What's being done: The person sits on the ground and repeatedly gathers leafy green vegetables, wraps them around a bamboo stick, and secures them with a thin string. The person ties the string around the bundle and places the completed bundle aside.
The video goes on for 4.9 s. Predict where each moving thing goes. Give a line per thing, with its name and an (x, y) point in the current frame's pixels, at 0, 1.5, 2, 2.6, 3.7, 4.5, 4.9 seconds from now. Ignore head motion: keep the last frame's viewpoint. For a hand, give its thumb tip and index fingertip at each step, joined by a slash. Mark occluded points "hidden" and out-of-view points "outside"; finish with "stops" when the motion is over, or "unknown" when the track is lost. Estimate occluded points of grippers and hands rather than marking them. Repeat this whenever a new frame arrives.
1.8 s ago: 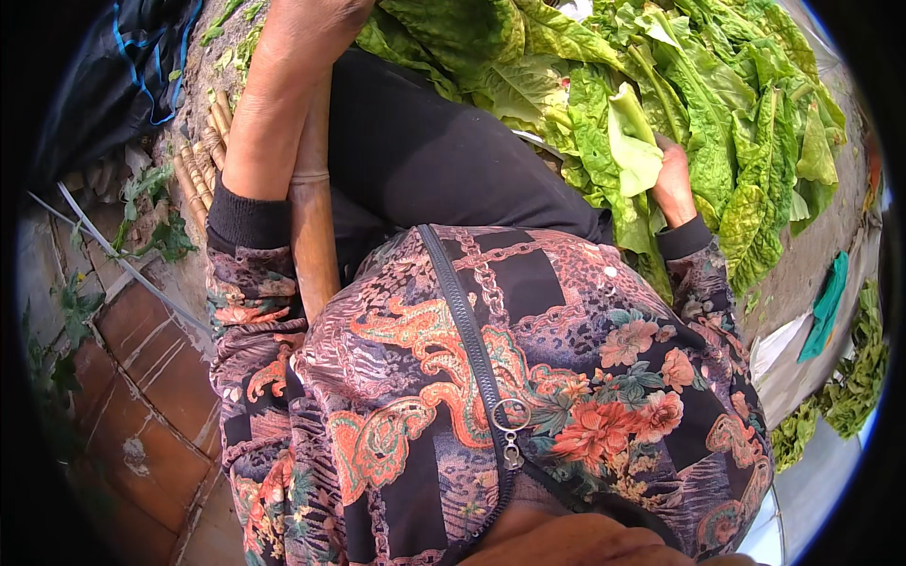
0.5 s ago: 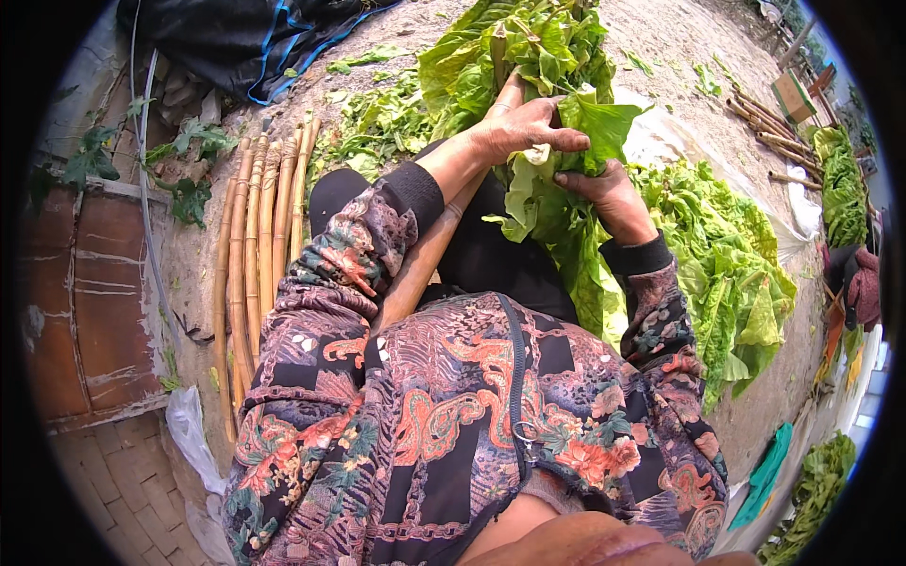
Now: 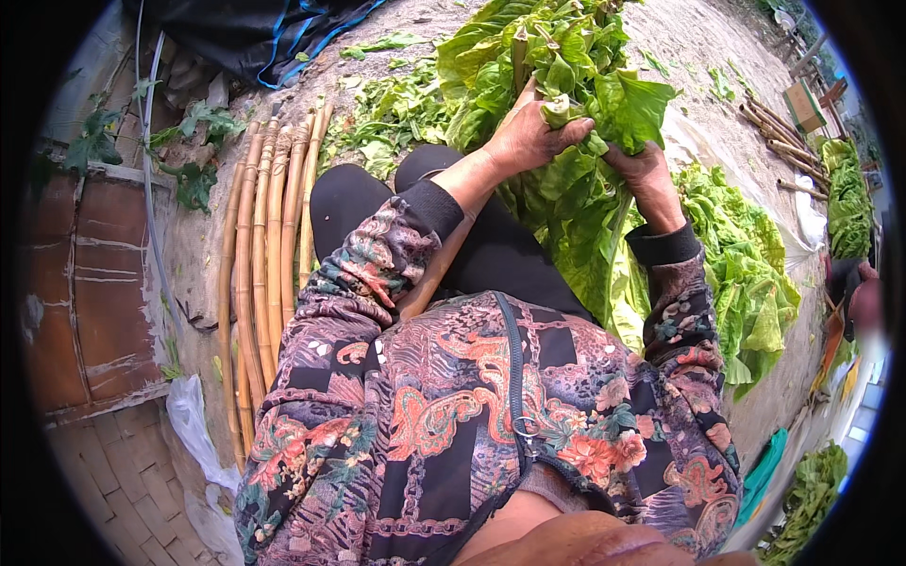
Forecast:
bamboo pole strung with leaves: (495, 156) (518, 155) (518, 155) (432, 207) (458, 186) (544, 130) (517, 154)
bunch of green leaves: (602, 141) (562, 117) (601, 119) hidden hidden hidden hidden
bunch of green leaves: hidden hidden hidden (738, 309) (750, 301) (621, 99) (589, 116)
left hand: (590, 123)/(592, 106) (462, 109)/(461, 108) (578, 64)/(568, 57) (567, 128)/(575, 113) (560, 119)/(561, 97) (614, 176)/(609, 170) (510, 119)/(506, 115)
right hand: (607, 139)/(610, 128) (517, 150)/(511, 130) (526, 119)/(530, 118) (731, 311)/(744, 311) (740, 307)/(752, 308) (618, 120)/(621, 112) (579, 134)/(603, 108)

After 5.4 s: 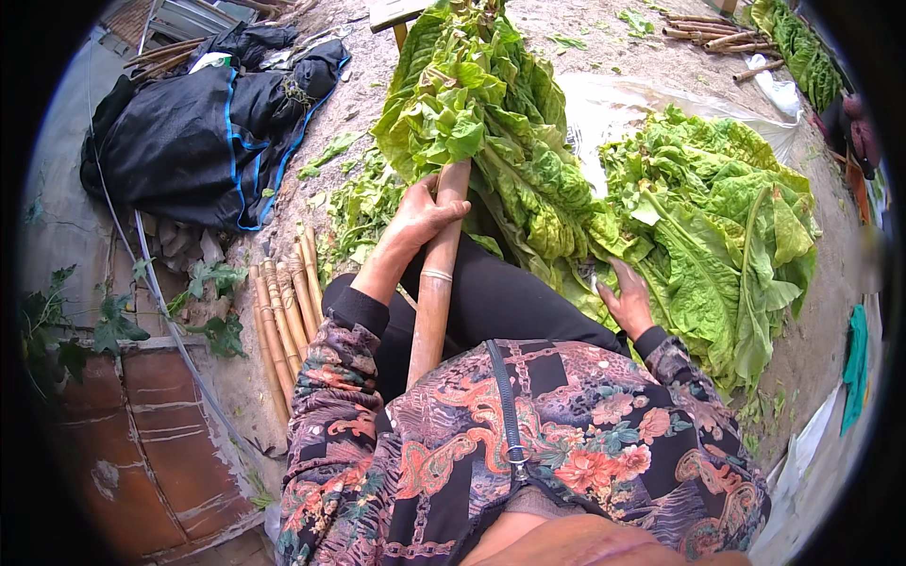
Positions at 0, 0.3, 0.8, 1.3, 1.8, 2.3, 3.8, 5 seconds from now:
bamboo pole strung with leaves: (450, 198) (429, 191) (449, 200) (389, 204) (334, 206) (269, 293) (361, 355) (361, 355)
bunch of green leaves: hidden hidden hidden hidden hidden hidden (694, 260) (570, 521)
left hand: (469, 205)/(451, 182) (440, 199)/(434, 183) (462, 215)/(456, 198) (392, 186)/(397, 185) (329, 228)/(335, 198) (262, 338)/(270, 286) (470, 443)/(483, 417) (534, 462)/(551, 379)
right hand: (600, 288)/(613, 257) (653, 266)/(642, 261) (448, 144)/(428, 159) (565, 217)/(560, 193) (596, 460)/(595, 463) (615, 440)/(618, 441) (702, 276)/(711, 257) (730, 396)/(736, 356)

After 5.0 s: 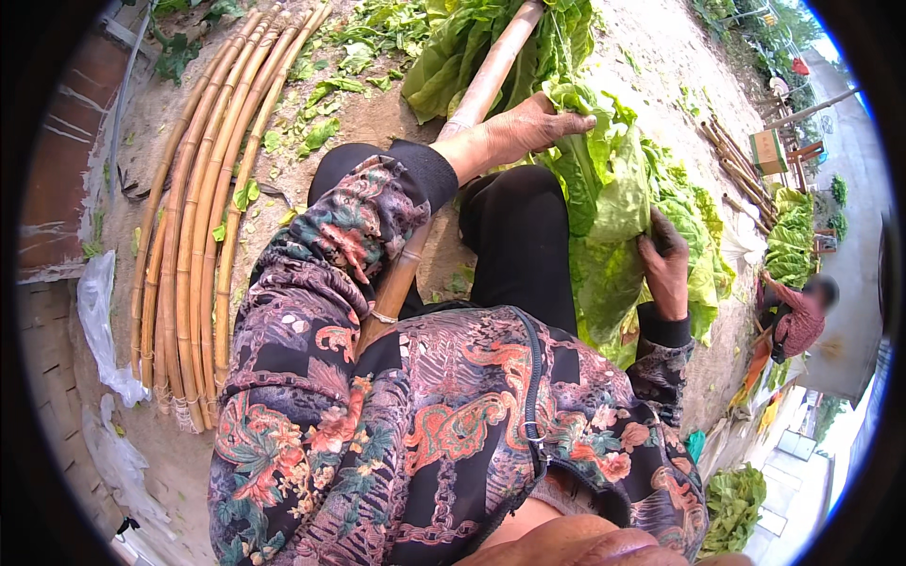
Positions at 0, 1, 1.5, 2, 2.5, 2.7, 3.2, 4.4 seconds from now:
thin white string: hidden hidden (463, 47) outside (536, 16) (530, 24) (514, 42) (565, 55)
bunch of green leaves: (606, 184) (616, 60) (529, 89) (516, 107) (523, 110) (523, 110) (523, 110) hidden
bunch of green leaves: hidden hidden hidden hidden (684, 249) (681, 249) (674, 249) (627, 123)
left hand: (599, 124)/(587, 122) outside (366, 119)/(362, 126) outside (519, 48)/(521, 57) outside (491, 79)/(490, 82) (575, 110)/(566, 97)
right hand: (642, 239)/(647, 209) (617, 48)/(619, 33) (493, 51)/(490, 44) (526, 39)/(513, 33) (617, 140)/(623, 134) (671, 215)/(671, 214) (670, 249)/(687, 263) (590, 167)/(598, 155)

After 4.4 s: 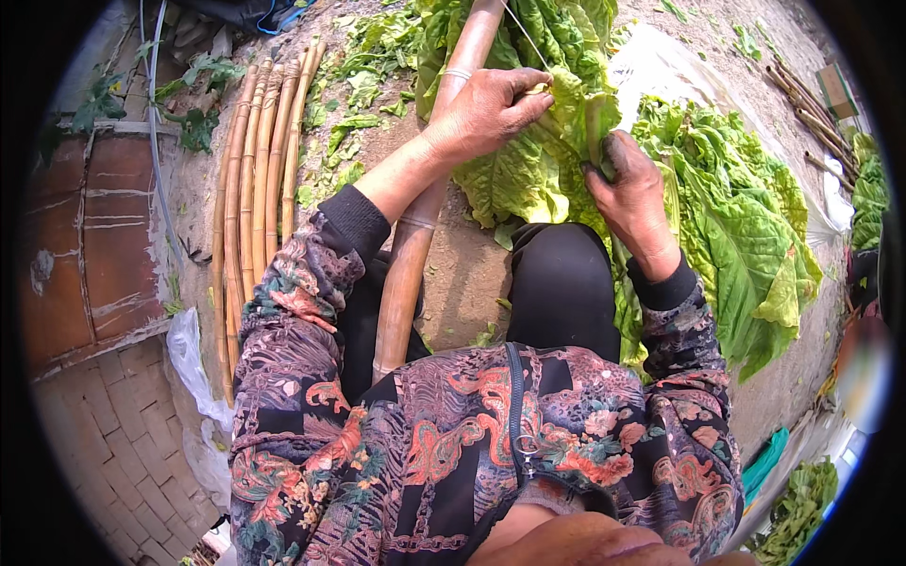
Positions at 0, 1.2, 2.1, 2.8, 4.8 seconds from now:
thin white string: (524, 34) hidden (509, 57) hidden (520, 69)
bunch of green leaves: (592, 134) (558, 37) (579, 94) hidden hidden
bunch of green leaves: hidden hidden (682, 201) (599, 140) (628, 107)
left hand: (552, 106)/(546, 84) (436, 65)/(438, 61) (519, 105)/(518, 104) (552, 133)/(557, 98) (554, 125)/(551, 120)
right hand: (595, 165)/(602, 148) (502, 7)/outside (679, 204)/(696, 194) (632, 167)/(636, 129) (552, 122)/(558, 99)

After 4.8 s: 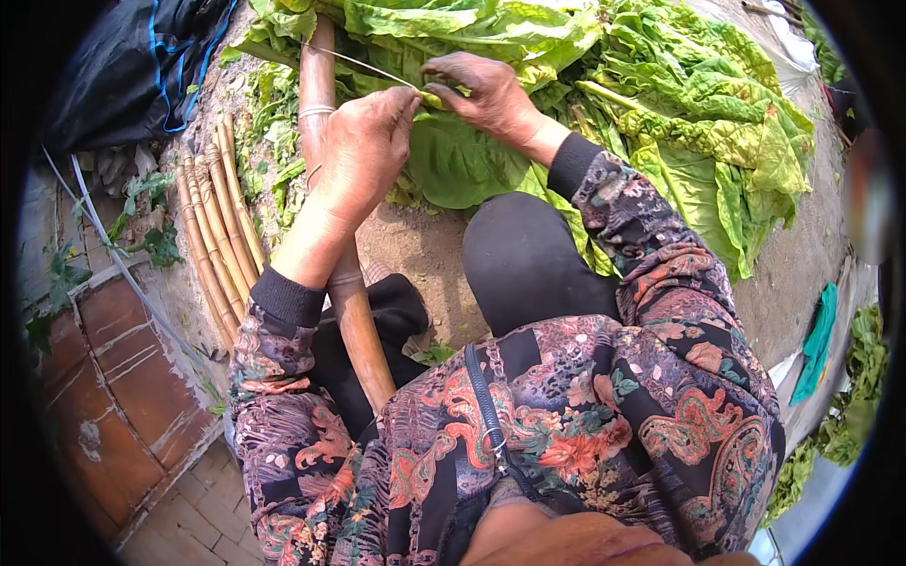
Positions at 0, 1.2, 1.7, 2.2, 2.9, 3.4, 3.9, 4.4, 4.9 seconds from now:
thin white string: (365, 65) (366, 56) (347, 36) (354, 28) hidden hidden (316, 103) (321, 69) (338, 62)
bunch of yellow-green leaves: hidden (603, 116) (428, 119) (393, 82) (245, 58) (458, 35) (427, 119) stops
bunch of green leaves: hidden hidden hidden hidden hidden hidden (630, 116) (627, 94) (572, 141)
left hand: (416, 107)/(413, 102) (401, 81)/(397, 75) (414, 53)/(427, 59) (437, 62)/(421, 38) (262, 6)/(267, 6) (310, 38)/(319, 42) (290, 109)/(308, 102) (341, 95)/(350, 87) (361, 88)/(360, 72)
right hand: (434, 91)/(429, 65) (604, 120)/(622, 112) (518, 114)/(507, 89) (503, 74)/(496, 24) (373, 22)/(352, 6) (417, 46)/(428, 33) (630, 73)/(631, 52) (631, 93)/(645, 74) (583, 144)/(579, 129)

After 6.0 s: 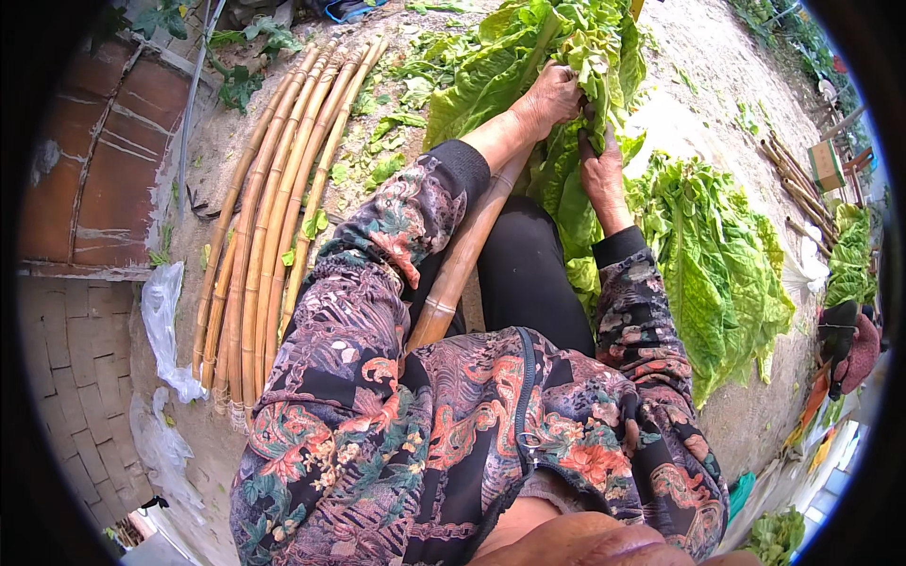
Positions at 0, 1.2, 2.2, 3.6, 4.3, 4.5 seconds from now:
thin white string: hidden (494, 112) hidden (565, 113) stops
bunch of green leaves: (587, 113) (555, 108) (571, 119) (565, 197) stops
bunch of green leaves: hidden hidden hidden (623, 286) (623, 281) (676, 287)
left hand: (597, 81)/(599, 93) (472, 137)/(471, 142) (559, 108)/(549, 109) (568, 136)/(566, 130) (567, 143)/(562, 133) (580, 156)/(568, 135)
right hand: (578, 135)/(592, 116) (527, 121)/(524, 111) (520, 103)/(512, 97) (632, 279)/(643, 279) (626, 261)/(631, 263) (693, 257)/(692, 248)

